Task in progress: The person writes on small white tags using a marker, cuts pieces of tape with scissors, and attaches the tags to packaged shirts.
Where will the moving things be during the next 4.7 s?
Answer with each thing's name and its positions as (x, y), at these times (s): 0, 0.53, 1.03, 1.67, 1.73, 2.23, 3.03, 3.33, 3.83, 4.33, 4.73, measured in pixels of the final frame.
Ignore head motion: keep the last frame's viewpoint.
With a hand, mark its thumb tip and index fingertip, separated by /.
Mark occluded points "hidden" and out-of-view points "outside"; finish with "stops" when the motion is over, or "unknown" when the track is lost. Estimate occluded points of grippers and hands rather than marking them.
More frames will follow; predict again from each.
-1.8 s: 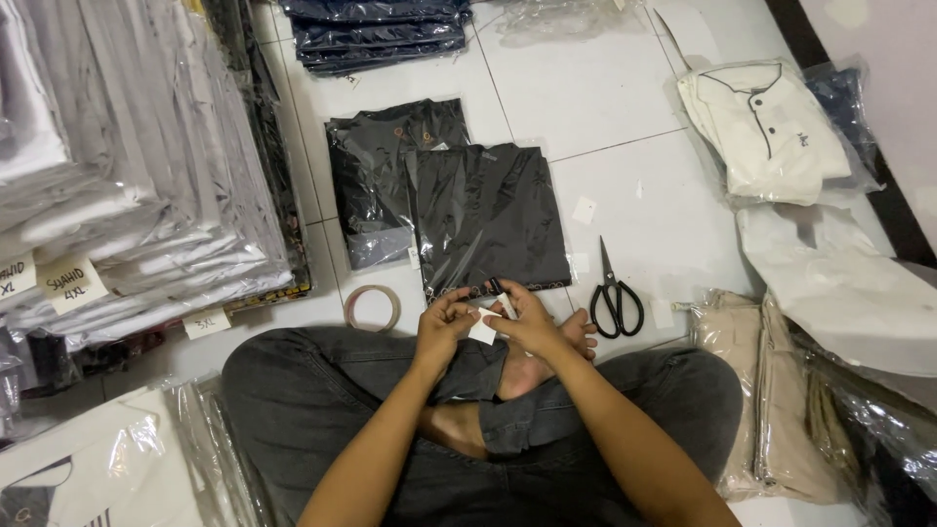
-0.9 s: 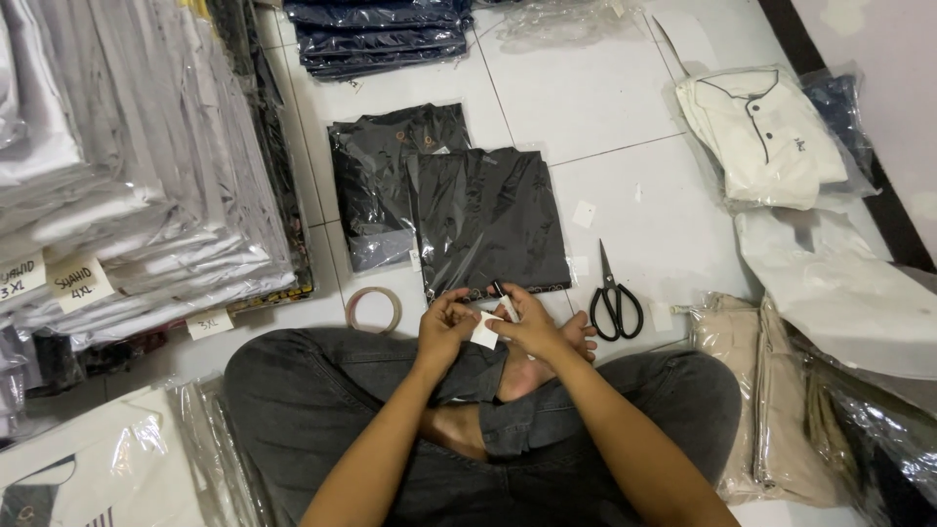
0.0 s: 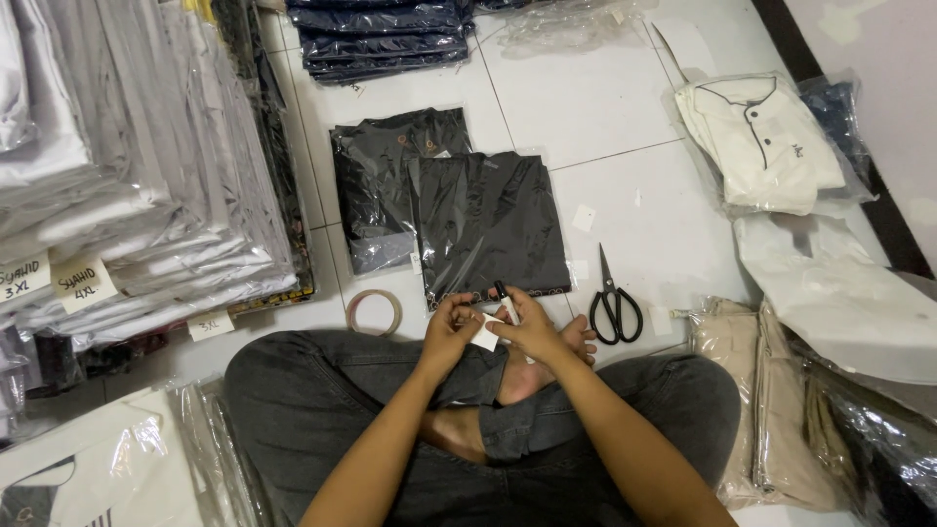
small white paper tag: (486, 335) (486, 335) (486, 337) (488, 327) (493, 317) (507, 299) (489, 291) (490, 292) (493, 303) stops
white marker pen: (509, 307) (509, 307) (508, 310) (513, 308) (521, 308) (542, 312) (528, 292) stops
black marker cap: (501, 288) (499, 288) (498, 291) (501, 289) (510, 285) (535, 278) (526, 267) stops
left hand: (480, 323)/(472, 299) (480, 322)/(471, 296) (480, 328)/(474, 300) (469, 315)/(458, 288) (458, 308)/(449, 285) (450, 303)/(422, 276) (480, 312)/(481, 290) (479, 309)/(479, 285) (473, 308)/(486, 280) (473, 314)/(492, 287) (474, 311)/(483, 282)
right hand: (489, 329)/(490, 295) (489, 329)/(490, 294) (489, 331)/(489, 295) (491, 323)/(492, 302) (503, 314)/(503, 299) (518, 300)/(523, 296) (500, 293)/(515, 289) (502, 295)/(514, 290) (507, 305)/(522, 298) (502, 304)/(519, 301) (506, 297)/(524, 298)

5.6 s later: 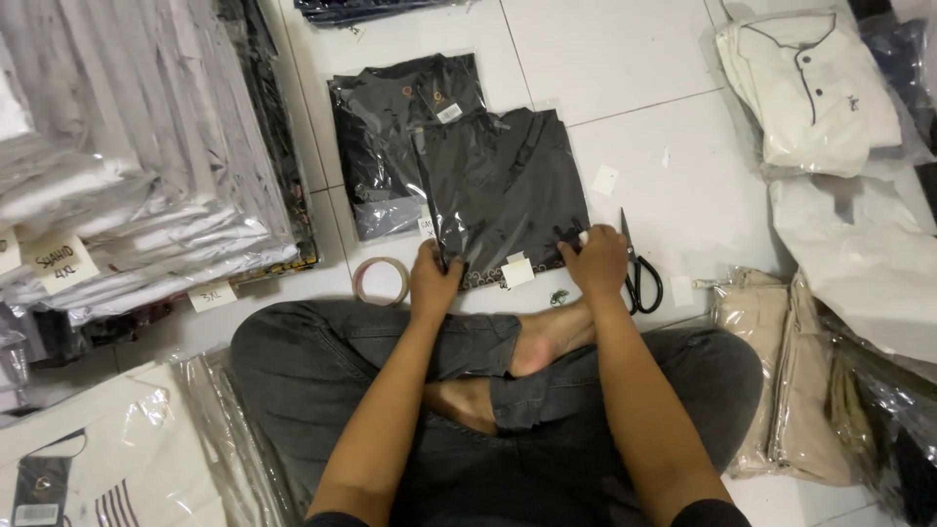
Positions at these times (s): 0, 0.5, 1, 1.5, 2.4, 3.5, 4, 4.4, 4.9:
small white paper tag: (517, 271) (517, 271) (509, 261) (505, 264) (536, 230) (504, 277) (505, 281) (500, 278) (489, 256)
white marker pen: (584, 239) (589, 232) (605, 263) (530, 254) (570, 233) (532, 249) (542, 246) (561, 240) (562, 261)
black marker cap: (568, 228) (586, 221) (603, 224) (515, 246) hidden (524, 237) (535, 230) (558, 223) hidden
left hand: (461, 264)/(435, 244) (468, 266)/(455, 239) (502, 281)/(502, 247) (491, 276)/(495, 248) (475, 261)/(475, 244) (501, 277)/(499, 272) (501, 279)/(501, 270) (495, 275)/(493, 267) (481, 263)/(479, 248)
right hand: (564, 247)/(585, 244) (572, 237)/(583, 237) (601, 256)/(634, 210) (522, 276)/(514, 262) (551, 243)/(543, 230) (512, 273)/(513, 271) (515, 269)/(515, 266) (535, 254)/(532, 251) (561, 246)/(555, 220)

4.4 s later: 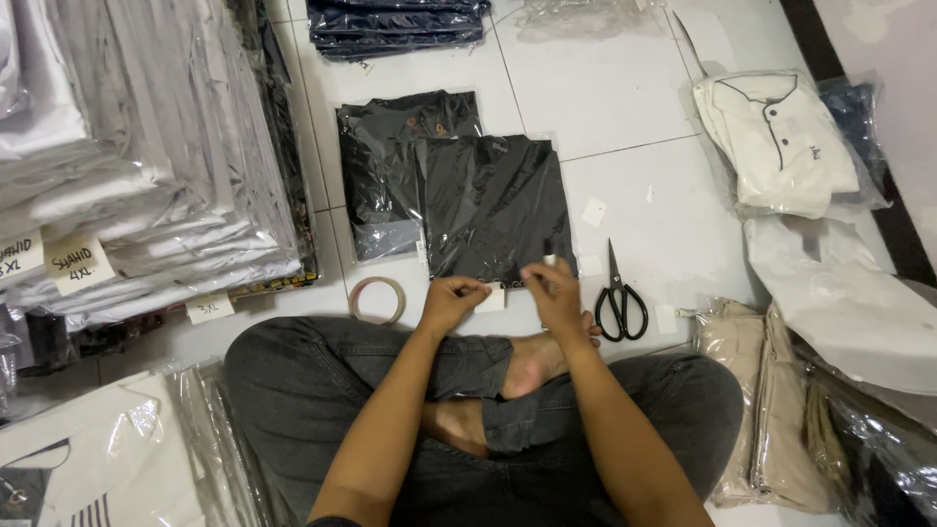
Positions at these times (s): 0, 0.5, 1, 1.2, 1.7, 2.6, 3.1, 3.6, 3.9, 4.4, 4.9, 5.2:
small white paper tag: (490, 299) (480, 277) (479, 268) (489, 273) (488, 267) (489, 271) (491, 266) (487, 259) (481, 251) (470, 263) (487, 273) (492, 281)
white marker pen: (550, 263) (550, 284) (580, 287) (600, 290) (574, 301) (603, 304) (541, 276) (539, 270) (540, 270) (566, 266) (515, 286) (519, 281)
black marker cap: (548, 247) hidden hidden hidden (525, 298) hidden hidden (472, 260) (455, 261) (442, 260) (476, 286) (479, 291)
bagged black shirt with embroidered trim: (496, 209) (496, 209) (496, 209) (496, 209) (496, 209) (496, 209) (496, 209) (496, 209) (496, 209) (555, 189) (561, 184) (561, 184)
left hand: (486, 296)/(484, 288) (472, 284)/(470, 270) (478, 289)/(469, 264) (481, 291)/(471, 256) (517, 305)/(517, 280) (485, 290)/(474, 284) (479, 287)/(475, 270) (478, 270)/(473, 265) (465, 258)/(460, 255) (455, 266)/(448, 264) (477, 294)/(475, 286) (475, 295)/(479, 292)
right hand: (525, 277)/(523, 274) (550, 269)/(545, 245) (561, 273)/(556, 271) (601, 260)/(566, 267) (552, 288)/(545, 297) (572, 289)/(566, 295) (516, 281)/(517, 274) (510, 282)/(511, 275) (508, 252)/(513, 252) (557, 262)/(560, 249) (494, 290)/(500, 274) (503, 280)/(508, 265)

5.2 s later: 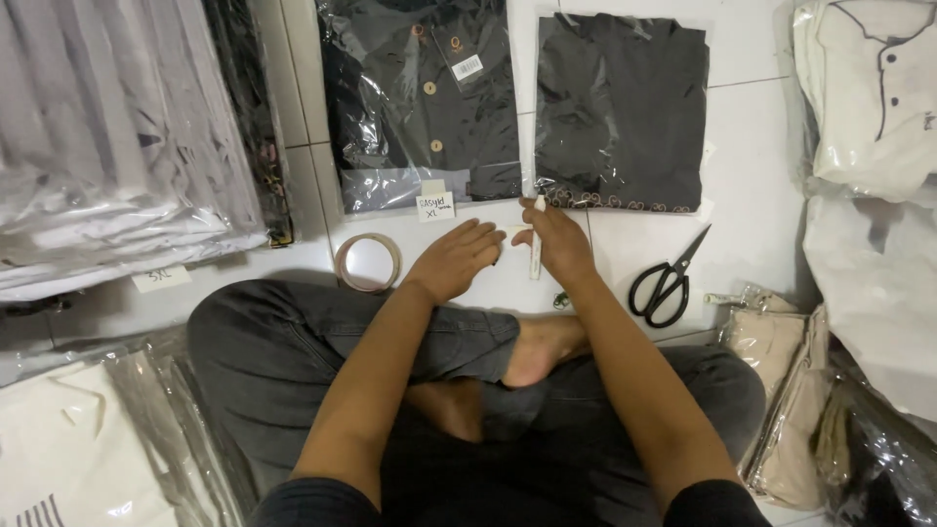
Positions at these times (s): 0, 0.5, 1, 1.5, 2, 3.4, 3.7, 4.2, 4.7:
white marker pen: (537, 239) (554, 250) (547, 253) (542, 243) (538, 243) (541, 244) (558, 237) stops
black marker cap: (488, 250) (493, 259) (486, 240) (487, 229) (487, 229) (487, 231) (490, 239) stops
left hand: (483, 254)/(488, 252) (490, 253)/(489, 252) (488, 242)/(485, 230) (495, 242)/(484, 223) (492, 243)/(484, 224) (494, 246)/(484, 226) (494, 243)/(488, 232) (500, 241)/(490, 236) (504, 244)/(491, 235)
right hand: (518, 233)/(527, 218) (534, 238)/(522, 239) (515, 247)/(517, 239) (511, 237)/(512, 235) (504, 236)/(513, 239) (510, 237)/(519, 245) (526, 236)/(527, 239) (525, 236)/(526, 233) (520, 235)/(523, 230)

